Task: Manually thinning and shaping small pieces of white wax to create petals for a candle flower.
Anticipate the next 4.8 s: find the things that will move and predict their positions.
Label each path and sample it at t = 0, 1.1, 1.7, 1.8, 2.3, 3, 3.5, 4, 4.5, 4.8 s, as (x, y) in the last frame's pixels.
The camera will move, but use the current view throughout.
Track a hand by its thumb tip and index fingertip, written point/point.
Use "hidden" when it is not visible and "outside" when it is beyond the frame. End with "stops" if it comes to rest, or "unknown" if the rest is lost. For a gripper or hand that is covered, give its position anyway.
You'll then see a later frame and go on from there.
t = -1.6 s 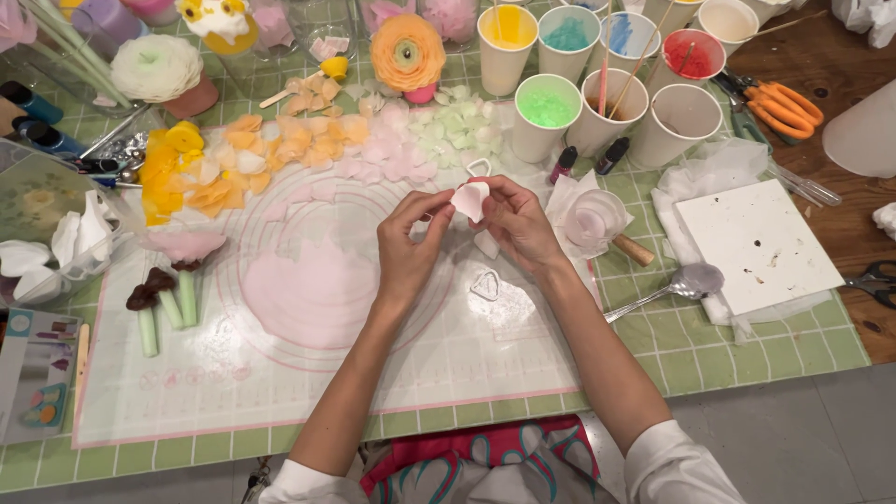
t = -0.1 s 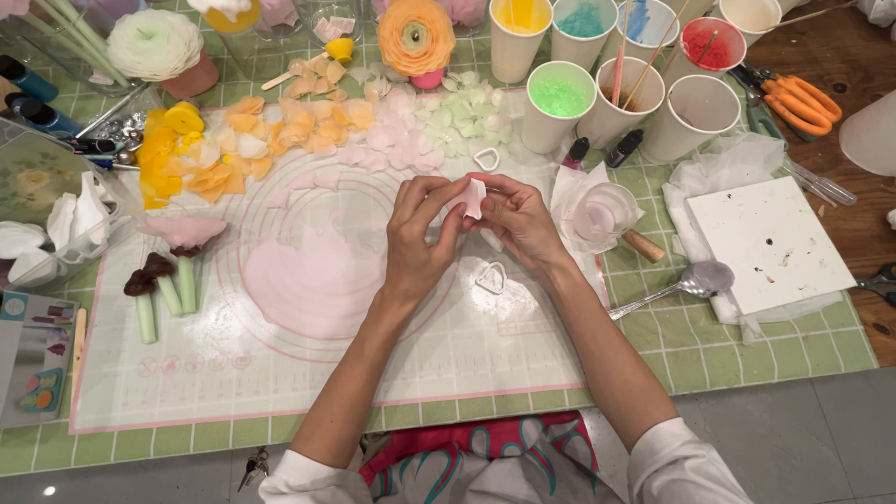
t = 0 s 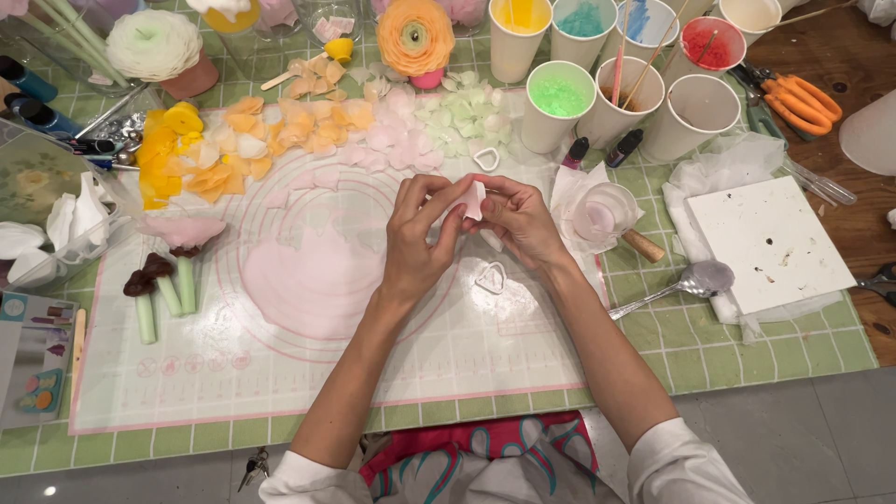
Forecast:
white silicone petal mold half: (475, 200) (462, 211) (467, 202) (467, 202) (466, 205) (468, 202) (462, 209) (464, 205) (472, 199) (503, 211)
thin pale pink wax petal: (468, 199) (451, 211) (456, 203) (456, 203) (454, 204) (458, 202) (453, 209) (457, 205) (431, 193) (437, 192)
left hand: (462, 209)/(468, 178) (453, 219)/(449, 198) (454, 212)/(452, 191) (454, 212)/(452, 192) (455, 214)/(450, 194) (456, 212)/(454, 191) (453, 215)/(449, 198) (451, 208)/(452, 196) (423, 188)/(419, 186) (427, 192)/(419, 174)
right hand: (486, 201)/(470, 179) (470, 217)/(458, 190) (474, 207)/(464, 181) (474, 207)/(464, 182) (473, 209)/(461, 183) (476, 207)/(463, 185) (471, 213)/(459, 189) (472, 209)/(460, 186) (488, 189)/(463, 177) (466, 208)/(469, 198)

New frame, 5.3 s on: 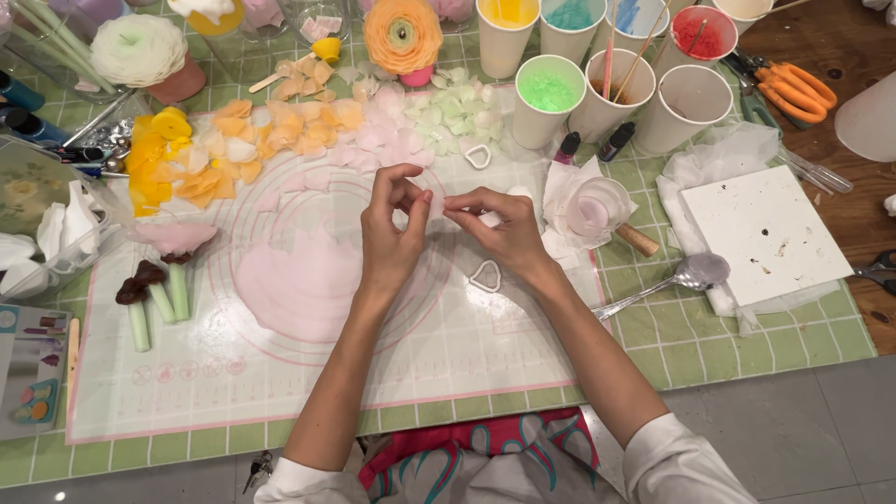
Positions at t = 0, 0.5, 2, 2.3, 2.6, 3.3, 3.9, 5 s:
white teardrop petal cutter: (484, 277) (484, 277) (484, 277) (484, 277) (484, 277) (484, 277) (485, 281) (392, 254)
white silicone petal mold half: (490, 218) (487, 220) (499, 206) (511, 194) (519, 173) (527, 157) (526, 157) (470, 219)
thin pale pink wax petal: (435, 202) (437, 204) (435, 184) (392, 178) (352, 166) hidden hidden hidden
left hand: (426, 194)/(417, 172) (426, 196)/(419, 173) (422, 186)/(420, 188) (379, 181)/(371, 178) (339, 168)/(334, 168) (421, 200)/(420, 187) (485, 303)/(497, 265) (402, 267)/(389, 243)
right hand: (450, 215)/(448, 201) (450, 214)/(450, 200) (466, 193)/(464, 185) (500, 165)/(484, 187) (522, 170)/(517, 138) (526, 159)/(526, 133) (535, 156)/(524, 130) (445, 223)/(431, 221)

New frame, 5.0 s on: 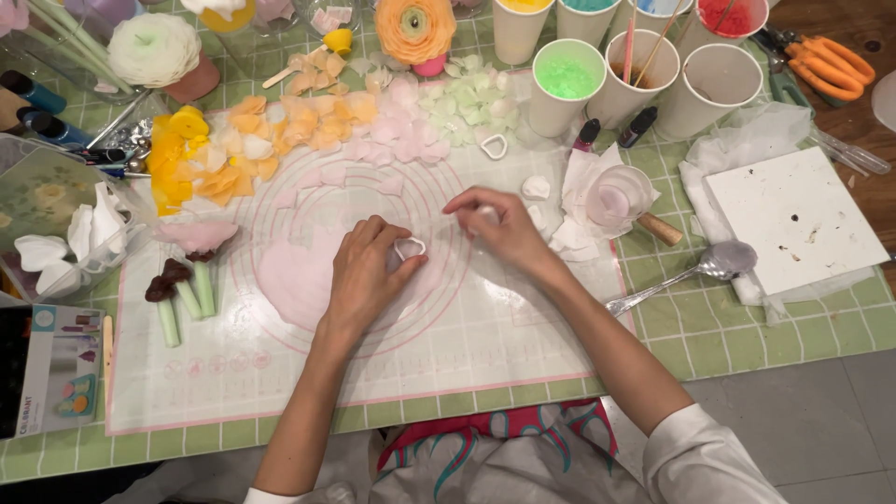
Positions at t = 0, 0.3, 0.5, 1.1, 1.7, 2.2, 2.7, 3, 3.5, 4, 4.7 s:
white silicone petal mold half: (486, 213) (464, 247) hidden hidden hidden hidden hidden hidden hidden hidden hidden
left hand: (419, 262)/(406, 238) (420, 266)/(406, 234) (411, 261)/(401, 234) (410, 256)/(406, 231) (405, 250)/(401, 240) (406, 253)/(402, 246) (406, 250)/(400, 249) (410, 258)/(407, 240) (403, 260)/(412, 248) (399, 250)/(403, 251) (401, 260)/(412, 237)
right hand: (461, 217)/(447, 215) (437, 256)/(427, 242) (437, 260)/(429, 243) (426, 260)/(431, 243) (419, 258)/(431, 247) (418, 254)/(433, 250) (418, 255)/(428, 244) (425, 261)/(421, 239) (436, 288)/(433, 226) (437, 288)/(430, 231) (438, 286)/(429, 223)

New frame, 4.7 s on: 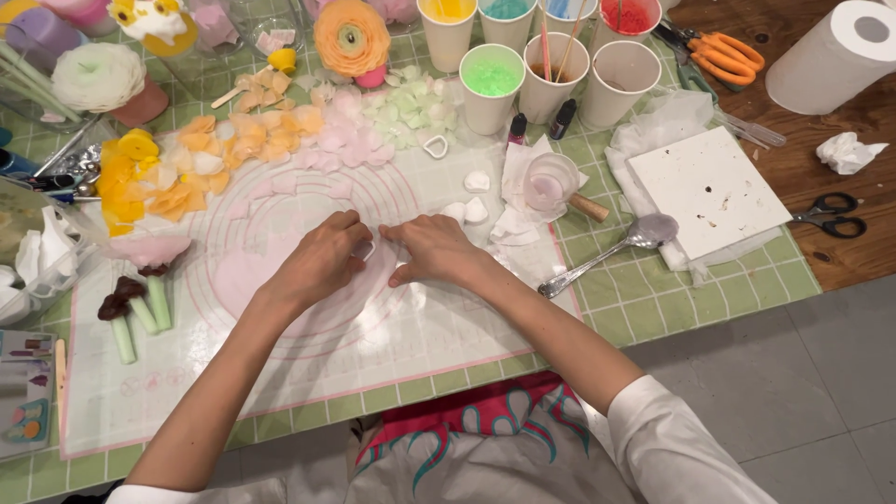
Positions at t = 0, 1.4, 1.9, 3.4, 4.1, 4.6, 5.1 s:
white teardrop petal cutter: (364, 248) (358, 256) (354, 232) (444, 196) (445, 194) (424, 182) (435, 195)
white silicone petal mold half: hidden hidden hidden (497, 198) (495, 204) (500, 203) (475, 209)
thin pale pink wax petal: hidden hidden (352, 233) (446, 197) (449, 199) (477, 184) (450, 189)
left hand: (359, 266)/(367, 244) (353, 266)/(357, 258) (358, 253)/(361, 241) (447, 201)/(450, 184) (436, 194)/(443, 182) (418, 184)/(424, 163) (428, 180)/(430, 179)
right hand: (397, 287)/(383, 230) (397, 290)/(384, 232) (396, 293)/(383, 234) (461, 199)/(454, 174) (460, 198)/(452, 195) (484, 180)/(472, 179) (477, 182)/(457, 156)

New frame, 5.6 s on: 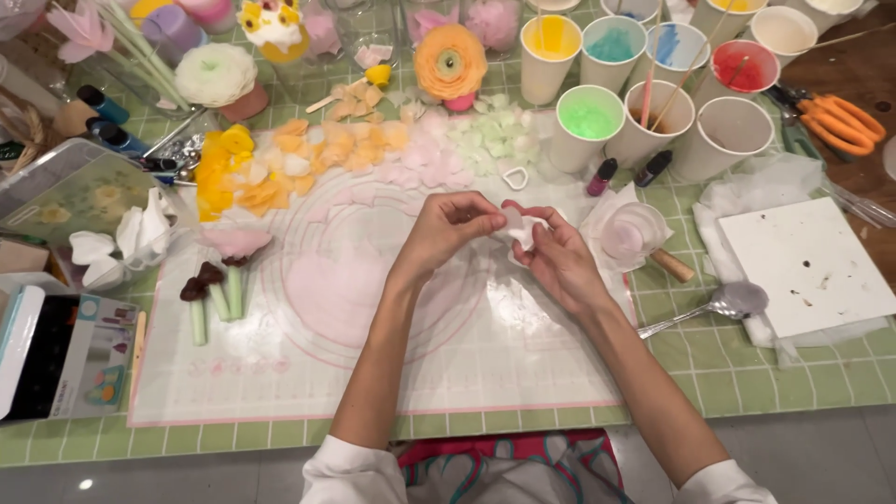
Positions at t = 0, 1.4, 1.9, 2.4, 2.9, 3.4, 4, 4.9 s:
white silicone petal mold half: (526, 232) (566, 210) (558, 215) (547, 223) (550, 217) (541, 215) (530, 223) (526, 226)
white silicone petal mold half: (522, 252) (522, 252) (496, 214) (530, 235) (536, 228) (539, 228) (529, 234) (522, 239)
thin pale pink wax petal: (511, 218) (563, 204) (555, 211) hidden hidden hidden hidden hidden
left hand: (499, 221)/(499, 221) (523, 238)/(510, 223) (506, 229)/(502, 207) (533, 240)/(527, 230) (533, 237)/(535, 214) (529, 234)/(531, 215) (524, 240)/(520, 225) (520, 235)/(518, 227)
right hand: (538, 226)/(522, 213) (593, 200)/(567, 183) (585, 203)/(554, 192) (575, 208)/(532, 202) (550, 225)/(543, 197) (540, 233)/(538, 205) (532, 243)/(531, 224) (532, 243)/(527, 225)

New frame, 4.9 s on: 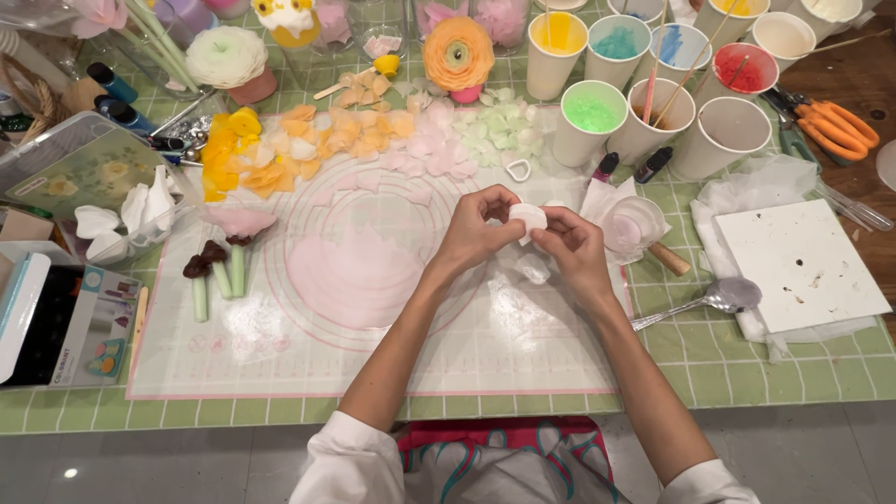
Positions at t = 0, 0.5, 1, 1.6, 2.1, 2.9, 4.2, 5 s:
white silicone petal mold half: (529, 216) (535, 218) (533, 213) (540, 223) (545, 216) (546, 219) (547, 214) (567, 212)
white silicone petal mold half: (525, 228) (531, 230) (531, 224) (536, 232) (542, 228) (542, 233) (530, 212) (566, 204)
left hand: (523, 224)/(521, 216) (529, 227)/(526, 220) (529, 226)/(527, 215) (540, 232)/(535, 226) (543, 234)/(542, 211) (537, 227)/(538, 213) (534, 234)/(526, 205) (527, 241)/(524, 219)
right hand: (534, 232)/(530, 215) (538, 229)/(536, 220) (540, 229)/(538, 210) (547, 233)/(547, 226) (554, 221)/(552, 214) (555, 222)/(550, 217) (553, 219)/(544, 197) (580, 224)/(562, 194)

